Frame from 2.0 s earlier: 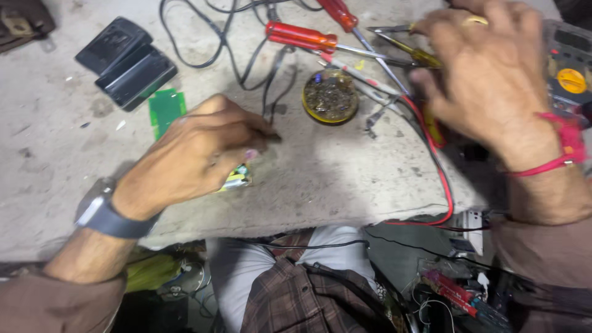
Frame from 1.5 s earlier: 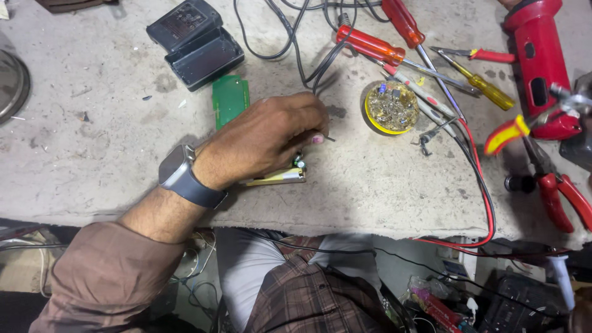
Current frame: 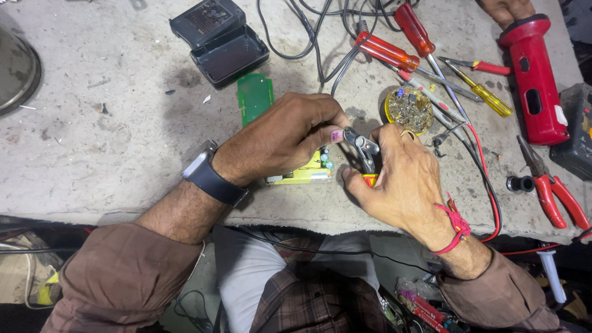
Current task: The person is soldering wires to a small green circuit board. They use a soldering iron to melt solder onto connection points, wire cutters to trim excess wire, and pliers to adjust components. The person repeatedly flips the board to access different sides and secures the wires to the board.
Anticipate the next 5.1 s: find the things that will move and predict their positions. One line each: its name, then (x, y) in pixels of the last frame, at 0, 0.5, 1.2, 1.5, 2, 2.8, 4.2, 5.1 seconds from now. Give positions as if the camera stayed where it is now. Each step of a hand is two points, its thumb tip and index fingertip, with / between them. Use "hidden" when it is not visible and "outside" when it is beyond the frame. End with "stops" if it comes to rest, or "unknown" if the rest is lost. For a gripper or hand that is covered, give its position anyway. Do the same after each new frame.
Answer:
red and yellow wire stripper: (365, 154) (364, 152) (357, 146) (353, 142) (366, 136) (375, 141) (514, 151) (514, 151)
left hand: (346, 137)/(340, 130) (342, 136)/(338, 129) (330, 124)/(328, 122) (324, 121)/(324, 118) (336, 126)/(339, 115) (341, 132)/(335, 126) (339, 139)/(334, 135) (336, 141)/(336, 131)
right hand: (348, 172)/(376, 143) (347, 171)/(376, 159) (339, 167)/(363, 154) (337, 164)/(362, 151) (357, 149)/(382, 121) (368, 161)/(388, 117) (350, 135)/(356, 132) (350, 136)/(358, 128)

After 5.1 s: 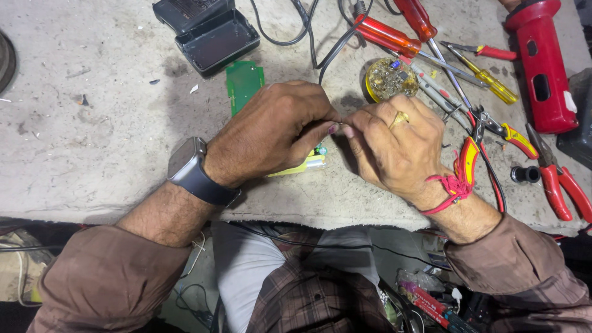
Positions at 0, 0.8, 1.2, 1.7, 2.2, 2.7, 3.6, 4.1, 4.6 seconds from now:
black two-core cable: (322, 42) (324, 39) (329, 37) (329, 43) (331, 45) (330, 42) (330, 40) (351, 59) (351, 55)
round yellow flux tin: (389, 80) (389, 80) (389, 83) (377, 110) (371, 116) (371, 115) (401, 96) (401, 101) (416, 99)
power supply board with yellow transformer: (305, 160) (305, 160) (305, 160) (305, 160) (305, 160) (305, 160) (305, 160) (305, 160) (303, 147)
left hand: (331, 132)/(332, 121) (332, 129)/(334, 117) (323, 130)/(327, 117) (338, 130)/(334, 121) (323, 126)/(331, 122) (328, 134)/(332, 127) (324, 128)/(333, 118) (316, 145)/(315, 61) (292, 170)/(316, 81)
right hand: (346, 126)/(355, 118) (394, 108)/(428, 88) (370, 118)/(413, 44) (355, 145)/(388, 71) (352, 151)/(378, 78) (352, 151)/(377, 80) (379, 129)/(424, 61) (395, 106)/(396, 83) (339, 124)/(330, 119)

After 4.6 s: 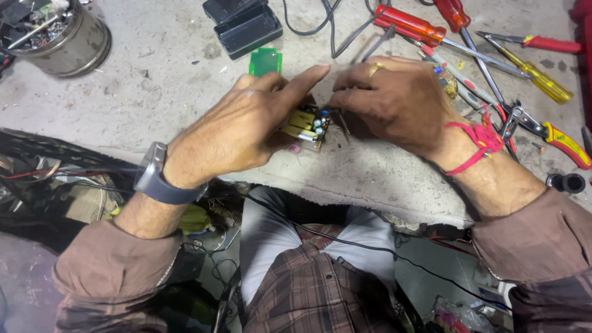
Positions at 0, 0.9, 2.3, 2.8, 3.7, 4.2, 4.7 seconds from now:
black two-core cable: (352, 39) (413, 76) (399, 90) stops
power supply board with yellow transformer: (305, 125) (340, 140) (340, 133) (349, 129) (347, 127) stops
small yellow screwdriver: (535, 74) (535, 74) (535, 74) (480, 113) (401, 171) (394, 176) (383, 176)
left hand: (295, 146)/(317, 62) (315, 139)/(370, 83) (327, 168)/(344, 108) (338, 162)/(370, 128) (340, 162)/(373, 118) (332, 168)/(368, 120) (337, 163)/(369, 120)
right hand: (345, 107)/(334, 101) (384, 153)/(382, 136) outside unknown

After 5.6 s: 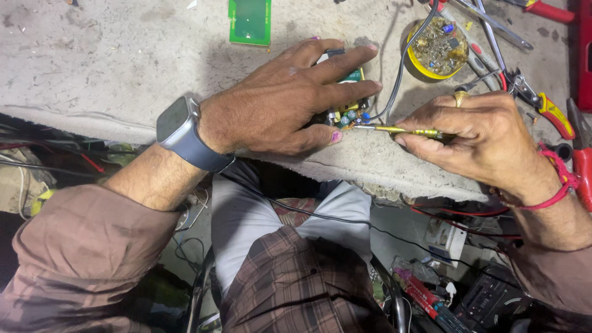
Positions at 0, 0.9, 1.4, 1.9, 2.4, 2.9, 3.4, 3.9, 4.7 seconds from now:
black two-core cable: (407, 48) (407, 48) (407, 48) (407, 48) (407, 48) (407, 48) (407, 48) (434, 23) (458, 21)
small yellow screwdriver: (407, 131) (387, 134) (394, 134) (418, 134) (429, 149) (509, 106) (534, 60) stops
left hand: (331, 141)/(375, 86) (336, 136)/(374, 84) (335, 140)/(370, 86) (328, 138)/(370, 81) (349, 165)/(371, 104) (272, 98)/(281, 97) (301, 126)/(315, 52) (330, 122)/outside (340, 136)/(333, 11)
right hand: (404, 144)/(405, 126) (396, 151)/(398, 133) (398, 147)/(398, 135) (415, 140)/(416, 126) (422, 154)/(427, 138) (503, 117)/(512, 102) (425, 121)/(411, 114) (399, 121)/(386, 115) (399, 120)/(406, 110)

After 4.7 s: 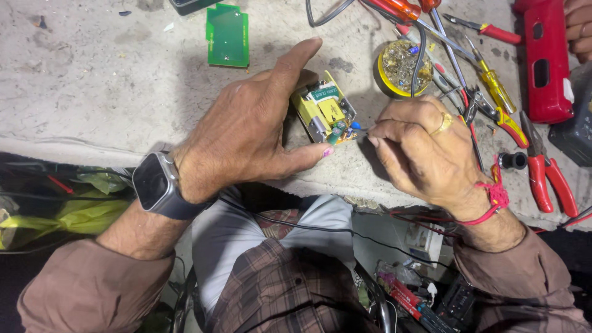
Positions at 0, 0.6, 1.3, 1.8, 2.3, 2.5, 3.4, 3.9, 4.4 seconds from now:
black two-core cable: (422, 46) (414, 51) (411, 56) (410, 57) (406, 57) (407, 58) (404, 58) (402, 58) (409, 46)
left hand: (320, 152)/(308, 37) (331, 163)/(312, 46) (332, 159)/(311, 48) (334, 162)/(299, 32) (332, 160)/(301, 34) (329, 159)/(300, 34) (327, 164)/(303, 36) (326, 164)/(305, 38) (341, 165)/(317, 41)
right hand: (375, 136)/(381, 126) (375, 149)/(375, 141) (369, 147)/(371, 145) (368, 148)/(371, 145) (368, 150)/(370, 148) (371, 150)/(368, 146) (369, 150)/(365, 147) (373, 157)/(365, 150) (402, 172)/(384, 150)

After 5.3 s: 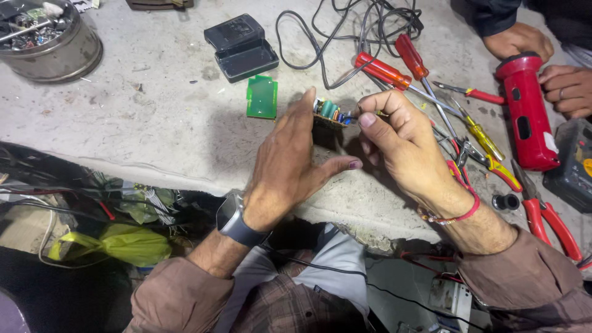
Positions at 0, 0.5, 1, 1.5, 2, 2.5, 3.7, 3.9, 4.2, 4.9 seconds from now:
black two-core cable: (347, 56) (349, 48) (348, 53) (361, 55) (366, 57) (377, 66) (373, 68) stops
power supply board with yellow transformer: (331, 118) (334, 113) (329, 111) (313, 109) (314, 115) (318, 119) stops
left hand: (354, 154)/(310, 86) (349, 135)/(328, 96) (332, 132)/(326, 86) (326, 132)/(303, 91) (320, 141)/(307, 94) (316, 138)/(310, 107) (316, 139)/(322, 107) (315, 140)/(321, 106) (316, 141)/(323, 108) (320, 143)/(328, 109)
right hand: (365, 119)/(359, 117) (371, 113)/(365, 110) (359, 140)/(352, 122) (342, 149)/(347, 135) (335, 148)/(342, 133) (334, 156)/(353, 148) (333, 158)/(349, 155) (330, 158)/(346, 154) (331, 160)/(346, 155) (336, 155)/(347, 148)

